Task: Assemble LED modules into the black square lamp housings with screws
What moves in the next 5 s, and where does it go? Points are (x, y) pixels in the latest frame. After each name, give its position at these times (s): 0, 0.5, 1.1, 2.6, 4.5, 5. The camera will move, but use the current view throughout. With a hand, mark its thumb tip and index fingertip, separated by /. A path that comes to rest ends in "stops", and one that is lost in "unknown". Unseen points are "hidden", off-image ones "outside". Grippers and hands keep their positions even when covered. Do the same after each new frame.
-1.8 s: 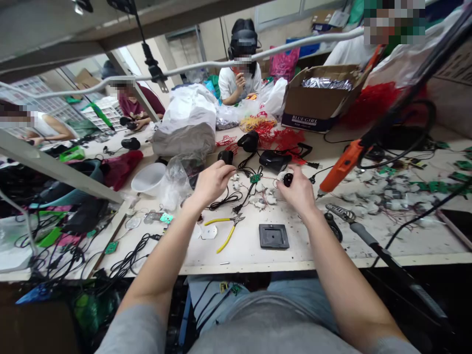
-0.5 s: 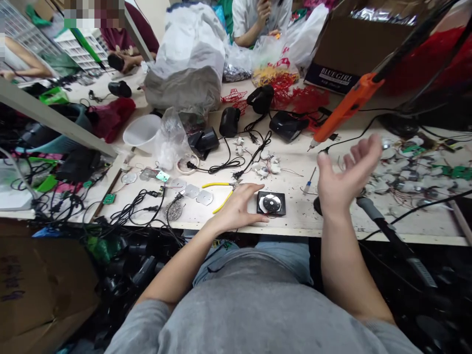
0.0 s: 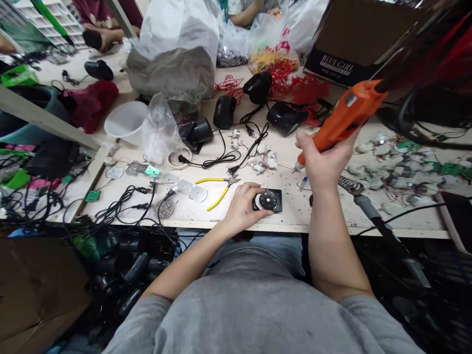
orange electric screwdriver: (341, 120) (373, 125) stops
grey soldering iron: (389, 236) (389, 236) (389, 236) (382, 288) (375, 277) (390, 270)
left hand: (272, 213)/(266, 192) (264, 222)/(265, 221) (270, 214)/(267, 213) (264, 215)/(263, 217) (261, 226)/(259, 221) (264, 155)/(264, 161)
right hand: (298, 132)/(333, 114) (319, 215)/(318, 214) (275, 209)/(268, 187) (319, 246)/(313, 237) (321, 235)/(316, 229) (340, 236)/(336, 229)

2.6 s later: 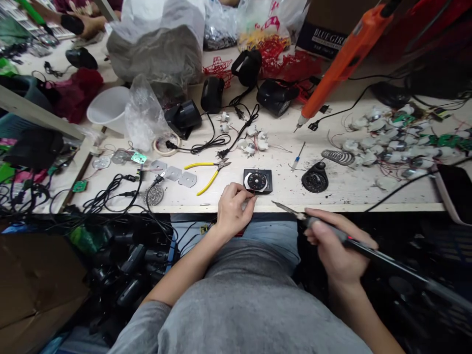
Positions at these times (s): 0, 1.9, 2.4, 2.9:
grey soldering iron: (369, 253) (361, 243) (373, 237) (393, 244)
left hand: (254, 196)/(254, 198) (251, 207)/(249, 202) (254, 136)/(254, 143) (251, 117)/(249, 119)
right hand: (307, 220)/(302, 212) (309, 210)/(305, 204) (329, 209)/(325, 203) (345, 207)/(342, 200)

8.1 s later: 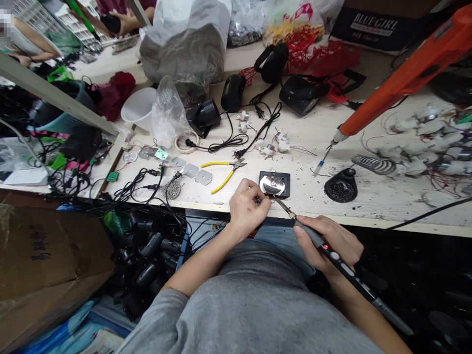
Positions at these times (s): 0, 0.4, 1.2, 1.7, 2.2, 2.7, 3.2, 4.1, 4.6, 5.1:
orange electric screwdriver: (406, 75) (406, 75) (406, 75) (406, 75) (406, 75) (406, 75) (406, 75) (406, 75) (406, 75) (368, 80)
grey soldering iron: (343, 267) (365, 267) (384, 274) (384, 270) (366, 251) (349, 239) (343, 239) (410, 219) (446, 209) (446, 209)
left hand: (265, 197)/(264, 203) (266, 204)/(260, 206) (255, 214)/(268, 215) (270, 203)/(270, 205) (268, 197)/(267, 201) (268, 196)/(267, 201) (267, 196)/(266, 201) (265, 196)/(265, 200) (267, 193)/(255, 188) (278, 196)/(272, 177)
right hand: (296, 223)/(296, 218) (312, 227)/(313, 220) (316, 229)/(321, 221) (318, 229)/(322, 221) (306, 223)/(307, 218) (299, 218)/(299, 213) (295, 217)/(295, 211) unknown

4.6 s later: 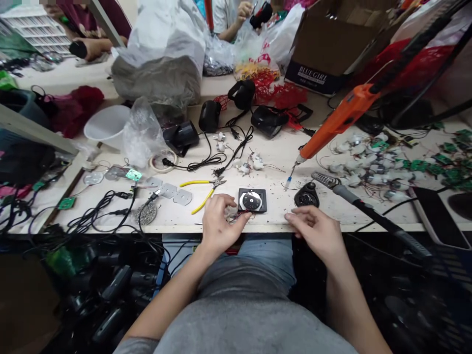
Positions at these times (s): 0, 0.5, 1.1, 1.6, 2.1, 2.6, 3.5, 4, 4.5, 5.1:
orange electric screwdriver: (338, 121) (317, 125) (309, 164) (357, 179) (317, 177) (303, 172) (320, 156) (326, 149) (321, 143) (321, 143)
round black lens cap: (251, 201) (252, 201) (252, 201) (252, 201) (251, 201) (251, 201) (252, 201) (249, 198) (252, 207) (279, 250)
left hand: (247, 210)/(236, 205) (257, 211)/(251, 193) (258, 212)/(250, 195) (256, 213)/(250, 195) (257, 211)/(250, 196) (256, 210)/(251, 197) (260, 211)/(253, 195) (259, 212)/(249, 190) (266, 223)/(255, 196) (279, 262)/(283, 245)
right hand: (288, 210)/(295, 211) (297, 130)/(317, 104) (351, 160)/(285, 150) (395, 190)/(299, 153) (345, 192)/(274, 164) (325, 188)/(264, 166) unknown

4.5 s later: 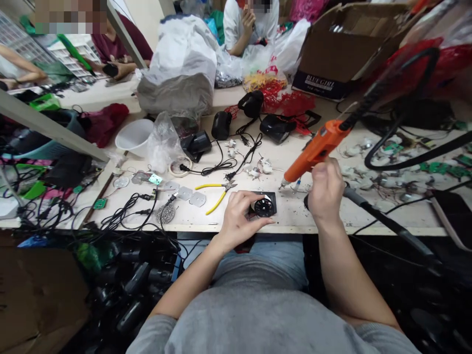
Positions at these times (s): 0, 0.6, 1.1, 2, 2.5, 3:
round black lens cap: (263, 206) (289, 251) (288, 254) (279, 254) (288, 258) (290, 259)
left hand: (276, 222)/(265, 197) (291, 263)/(294, 247) (288, 265)/(293, 249) (281, 259)/(291, 254) (285, 268)/(291, 253) (296, 272)/(292, 255)

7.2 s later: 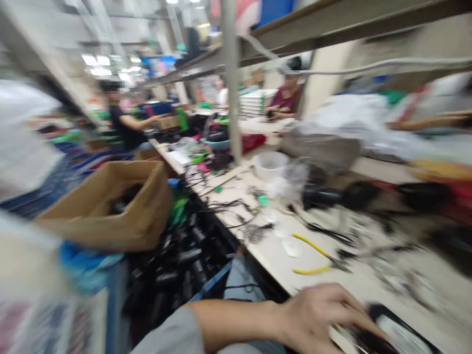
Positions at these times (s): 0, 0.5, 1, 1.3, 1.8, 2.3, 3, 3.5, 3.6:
round black lens cap: hidden outside (380, 333) (373, 318) (374, 344) (374, 294) (374, 301) (329, 256) (325, 251)

